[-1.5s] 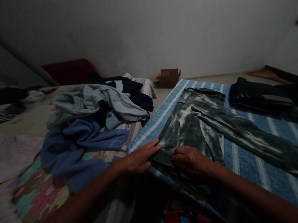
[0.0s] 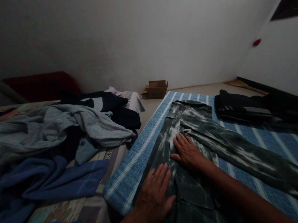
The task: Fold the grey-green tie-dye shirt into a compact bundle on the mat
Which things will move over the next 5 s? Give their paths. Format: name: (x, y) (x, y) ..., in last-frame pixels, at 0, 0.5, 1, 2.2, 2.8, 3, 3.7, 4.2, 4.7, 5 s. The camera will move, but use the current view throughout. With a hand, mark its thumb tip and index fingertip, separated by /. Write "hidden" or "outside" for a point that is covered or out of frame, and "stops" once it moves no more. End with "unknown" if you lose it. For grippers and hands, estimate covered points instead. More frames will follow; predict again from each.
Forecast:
grey-green tie-dye shirt: (192, 146) (189, 143) (189, 143) (186, 142) (187, 140) (186, 140) (185, 141) (187, 140) (190, 139) (189, 135)
left hand: (170, 195)/(172, 173) (167, 190)/(171, 173) (167, 189)/(172, 174) (182, 212)/(189, 187) unknown
right hand: (170, 155)/(173, 140) (170, 158)/(171, 141) (174, 162)/(173, 149) (235, 160)/(227, 154) (243, 113)/(236, 111) (247, 124)/(241, 121) (251, 150)/(246, 138) (273, 155)/(259, 141) (265, 174)/(258, 166) (224, 134)/(219, 134)

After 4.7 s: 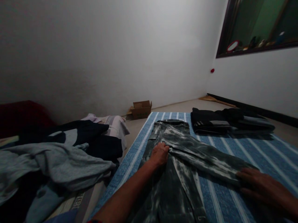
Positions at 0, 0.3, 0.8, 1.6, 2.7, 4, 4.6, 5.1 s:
left hand: (166, 153)/(168, 153) (166, 152)/(169, 152) (169, 154)/(171, 155) (168, 154)/(168, 159) (166, 156)/(170, 155) (171, 153)/(170, 149) (175, 149)/(173, 148) (181, 154)/(174, 144)
right hand: (242, 184)/(235, 177) (201, 151)/(198, 151) (180, 134)/(179, 136) (181, 131)/(181, 132) (186, 160)/(183, 163) (192, 165)/(189, 166) (191, 165)/(190, 166) (202, 170)/(199, 169)

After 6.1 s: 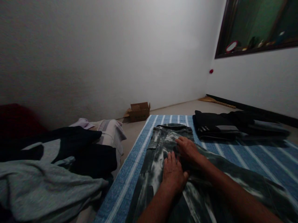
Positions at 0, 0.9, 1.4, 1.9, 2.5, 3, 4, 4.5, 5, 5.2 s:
right hand: (179, 145)/(176, 144) (182, 138)/(181, 139) (182, 138)/(182, 139) (182, 138)/(182, 139) (171, 134)/(174, 136) (170, 138)/(172, 135) (170, 134)/(172, 136) (169, 133)/(171, 134) stops

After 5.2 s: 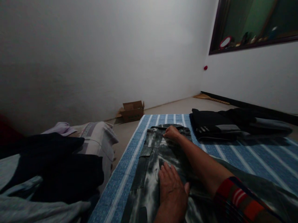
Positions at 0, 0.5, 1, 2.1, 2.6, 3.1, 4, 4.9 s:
grey-green tie-dye shirt: (175, 177) (174, 176) (174, 175) (178, 179) (179, 182) (179, 183) (181, 186) (181, 186)
left hand: (185, 182)/(172, 167) (185, 181)/(172, 166) (185, 181)/(172, 166) (184, 177)/(171, 163) (189, 180)/(171, 163) (192, 181)/(171, 162) (195, 184)/(172, 163) (195, 183)/(172, 163)

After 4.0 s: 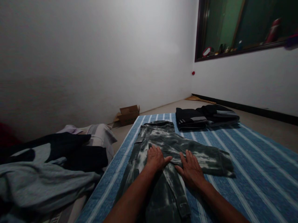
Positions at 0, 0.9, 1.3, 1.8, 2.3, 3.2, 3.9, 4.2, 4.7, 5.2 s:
grey-green tie-dye shirt: (163, 160) (163, 160) (163, 161) (163, 163) (163, 162) (164, 160) (161, 155) (161, 155) stops
left hand: (171, 157)/(157, 147) (171, 157)/(158, 147) (171, 157)/(157, 147) (173, 159)/(158, 148) (173, 158)/(158, 148) (176, 145)/(167, 141) (183, 149)/(174, 138) (182, 149)/(177, 138) (190, 153)/(187, 145) unknown
right hand: (175, 166)/(181, 154) (176, 170)/(179, 157) (177, 172)/(180, 159) (181, 175)/(179, 163) (181, 176)/(177, 164) (178, 175)/(177, 163) (176, 173)/(176, 162) (189, 164)/(187, 161) (218, 143)/(222, 148) (213, 144)/(219, 148)

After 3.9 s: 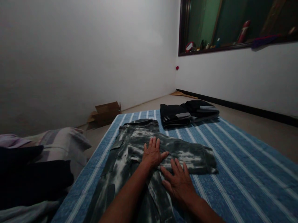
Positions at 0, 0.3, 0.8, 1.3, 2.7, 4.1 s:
left hand: (168, 152)/(159, 140) (167, 152)/(162, 139) (176, 156)/(173, 146) unknown
right hand: (162, 181)/(161, 168) (175, 170)/(173, 165) (202, 142)/(206, 145) (198, 143)/(203, 146) (200, 142)/(203, 147) (195, 145)/(200, 147)

